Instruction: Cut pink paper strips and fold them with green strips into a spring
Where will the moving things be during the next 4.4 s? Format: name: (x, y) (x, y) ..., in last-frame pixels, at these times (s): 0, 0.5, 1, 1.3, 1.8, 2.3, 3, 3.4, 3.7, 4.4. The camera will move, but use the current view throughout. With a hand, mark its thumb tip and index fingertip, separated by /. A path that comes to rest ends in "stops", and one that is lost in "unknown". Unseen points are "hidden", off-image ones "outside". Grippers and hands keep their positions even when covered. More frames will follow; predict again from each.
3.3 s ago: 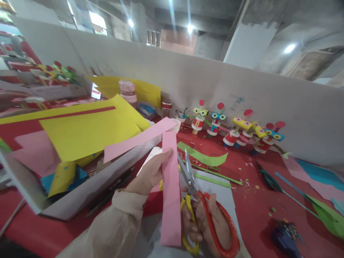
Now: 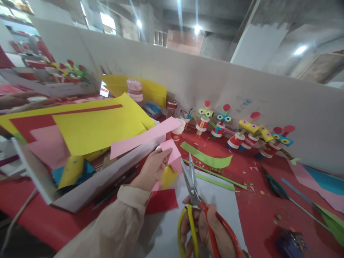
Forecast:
wide pink paper strip: (172, 153) (172, 152) (171, 152) (172, 153) (181, 156) (176, 155) (175, 152) stops
red and yellow handled scissors: (196, 205) (196, 205) (196, 204) (196, 204) (198, 199) (205, 199) (195, 205) stops
left hand: (174, 150)/(170, 148) (174, 150)/(171, 147) (175, 149)/(170, 148) (175, 150)/(172, 148) (186, 160)/(183, 155) (181, 159)/(180, 154) unknown
right hand: (212, 204)/(187, 200) (212, 201)/(184, 200) (211, 199)/(184, 201) (211, 200)/(186, 200) (214, 197)/(189, 198) (217, 197)/(192, 196) (203, 206)/(185, 205) (196, 214)/(183, 208) (212, 201)/(185, 210) (195, 216)/(183, 208)

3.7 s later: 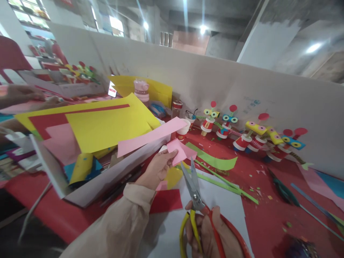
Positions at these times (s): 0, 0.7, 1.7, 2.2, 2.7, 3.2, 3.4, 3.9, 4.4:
wide pink paper strip: (179, 150) (179, 150) (193, 160) (192, 164) (188, 161) (191, 153) (175, 146) (174, 129) (197, 156)
red and yellow handled scissors: (199, 207) (199, 208) (203, 202) (205, 200) (216, 198) (248, 180) (250, 172) (248, 172) (256, 177)
left hand: (180, 152)/(174, 153) (178, 152)/(175, 151) (196, 165)/(194, 165) (195, 164)/(192, 164) (191, 160)/(189, 161) (194, 160)/(193, 156) (193, 163)/(191, 157) (194, 163)/(194, 164) (203, 172)/(202, 168)
right hand: (218, 204)/(190, 211) (201, 219)/(188, 210) unknown

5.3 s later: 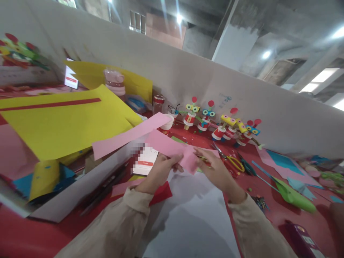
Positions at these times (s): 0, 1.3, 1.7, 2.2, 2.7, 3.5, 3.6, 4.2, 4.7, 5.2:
wide pink paper strip: (173, 148) (193, 235) (193, 235) (193, 234) (193, 234) (199, 212) (193, 207) (185, 215) (185, 215) (187, 213)
small red paper piece: (161, 193) (155, 192) (156, 190) (153, 187) (154, 185) (143, 189) stops
small pink paper scrap: (125, 188) (147, 181) (151, 185) (147, 181) (142, 180) (132, 182) stops
left hand: (184, 156)/(181, 163) (144, 200)/(144, 182) (145, 197)/(149, 186) (140, 192)/(143, 182) (143, 193)/(145, 186) (193, 233)/(206, 232) (190, 228)/(201, 225) (186, 228)/(188, 227) (191, 225)/(188, 221) (193, 220)/(189, 220)
right hand: (197, 160)/(193, 149) (212, 249)/(202, 236) (211, 249)/(201, 236) (209, 248)/(201, 234) (209, 247)/(199, 234) (228, 234)/(219, 224) (223, 229)/(215, 218) (206, 230)/(205, 231) (214, 227)/(214, 229) (217, 225)/(219, 230)

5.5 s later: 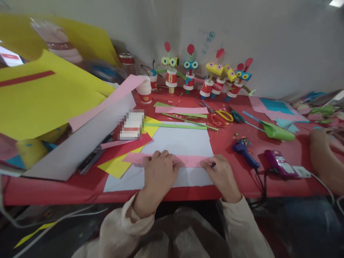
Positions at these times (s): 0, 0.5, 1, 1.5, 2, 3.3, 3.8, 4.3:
wide pink paper strip: (175, 160) (175, 161) (170, 160) (167, 161) (166, 161) (169, 162) (202, 148) (170, 166)
left hand: (180, 162)/(174, 164) (180, 162)/(174, 164) (163, 161)/(160, 168) (149, 161)/(144, 164) (142, 161)/(135, 164) (158, 185)/(162, 167) (182, 186)/(182, 164) (148, 161)/(153, 146)
right hand: (202, 161)/(205, 166) (209, 162)/(206, 158) (170, 185)/(171, 165) (168, 185)/(171, 164) (183, 186)/(188, 163) (177, 167)/(177, 158) (194, 167)/(190, 162) (195, 159)/(195, 149)

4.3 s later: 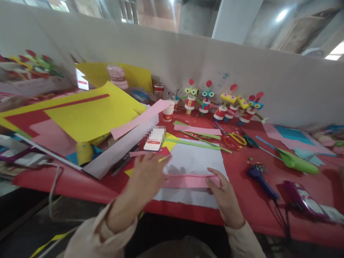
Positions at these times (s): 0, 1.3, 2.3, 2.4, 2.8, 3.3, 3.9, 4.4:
wide pink paper strip: (185, 181) (176, 178) (179, 176) (179, 175) (179, 178) (179, 175) (180, 177) (176, 179)
left hand: (168, 172)/(174, 159) (196, 190)/(196, 190) (196, 180)/(192, 181) (195, 180)/(193, 182) (196, 182)/(195, 183) (196, 180)/(192, 182) (182, 178)/(179, 181) (160, 179)/(155, 182)
right hand: (210, 177)/(210, 167) (210, 190)/(207, 189) (214, 183)/(214, 186) (214, 184)/(215, 187) (214, 187)/(212, 187) (214, 183)/(218, 186) (190, 199)/(188, 180) (190, 198)/(188, 179)

